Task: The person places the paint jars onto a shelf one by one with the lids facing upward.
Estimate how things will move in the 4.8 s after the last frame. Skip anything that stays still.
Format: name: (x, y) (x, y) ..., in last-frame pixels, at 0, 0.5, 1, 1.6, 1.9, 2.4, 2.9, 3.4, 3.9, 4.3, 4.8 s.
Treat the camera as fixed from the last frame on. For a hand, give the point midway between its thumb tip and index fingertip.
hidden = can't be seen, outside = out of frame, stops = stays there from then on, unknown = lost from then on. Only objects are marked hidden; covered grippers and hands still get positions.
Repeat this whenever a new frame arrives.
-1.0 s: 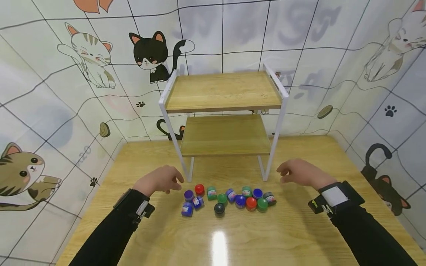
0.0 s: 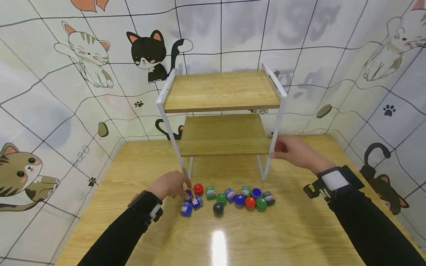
purple paint jar: (188, 195) (189, 193) (186, 191) (186, 191) (185, 190) (186, 189) (193, 183) (200, 174) (200, 159) (198, 144) (194, 124)
left hand: (192, 195) (194, 196) (191, 194) (189, 194) (189, 192) (190, 191) (195, 185) (203, 176) (208, 160) (205, 144) (201, 125)

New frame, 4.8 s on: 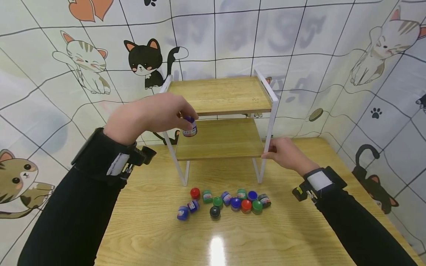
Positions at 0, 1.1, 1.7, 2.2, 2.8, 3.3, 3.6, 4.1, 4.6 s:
purple paint jar: (190, 127) (172, 101) (172, 97) stops
left hand: (197, 128) (179, 96) (178, 92) (179, 90) (178, 90) (182, 88) (188, 99) (200, 137) (202, 179)

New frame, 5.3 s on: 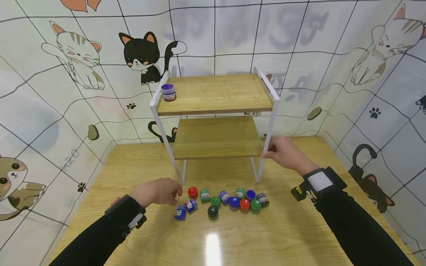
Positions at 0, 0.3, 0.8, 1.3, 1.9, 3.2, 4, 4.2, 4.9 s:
blue paint jar: (180, 214) (180, 214) (181, 212) (181, 209) (180, 200) (181, 193) (185, 190) (185, 189) (198, 180)
left hand: (181, 202) (183, 209) (186, 212) (185, 213) (185, 206) (184, 195) (190, 190) (191, 189) (202, 182)

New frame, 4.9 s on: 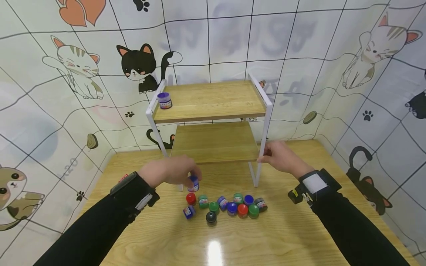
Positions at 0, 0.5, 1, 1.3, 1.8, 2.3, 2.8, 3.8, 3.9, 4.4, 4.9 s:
blue paint jar: (193, 184) (199, 169) (203, 153) (203, 138) (196, 114) (184, 101) (180, 98) stops
left hand: (198, 187) (207, 170) (211, 155) (212, 140) (204, 112) (191, 98) (186, 96) (186, 95) (186, 95) (193, 102) (205, 121)

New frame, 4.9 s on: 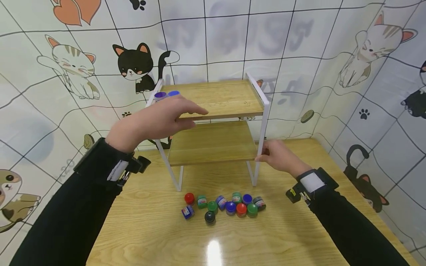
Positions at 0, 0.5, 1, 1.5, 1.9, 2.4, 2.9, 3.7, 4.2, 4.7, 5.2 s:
left hand: (203, 121) (204, 146) (200, 169) (193, 190) (191, 204) (191, 211) (193, 215) (197, 221) (196, 220) (196, 220) (196, 215)

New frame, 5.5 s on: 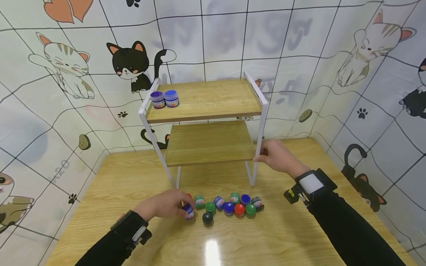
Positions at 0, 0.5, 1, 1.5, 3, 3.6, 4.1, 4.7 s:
dark blue paint jar: (188, 212) (188, 205) (189, 195) (191, 190) (197, 166) (197, 141) (194, 116) (189, 97)
left hand: (194, 213) (194, 206) (195, 196) (197, 190) (203, 168) (204, 142) (201, 115) (193, 96)

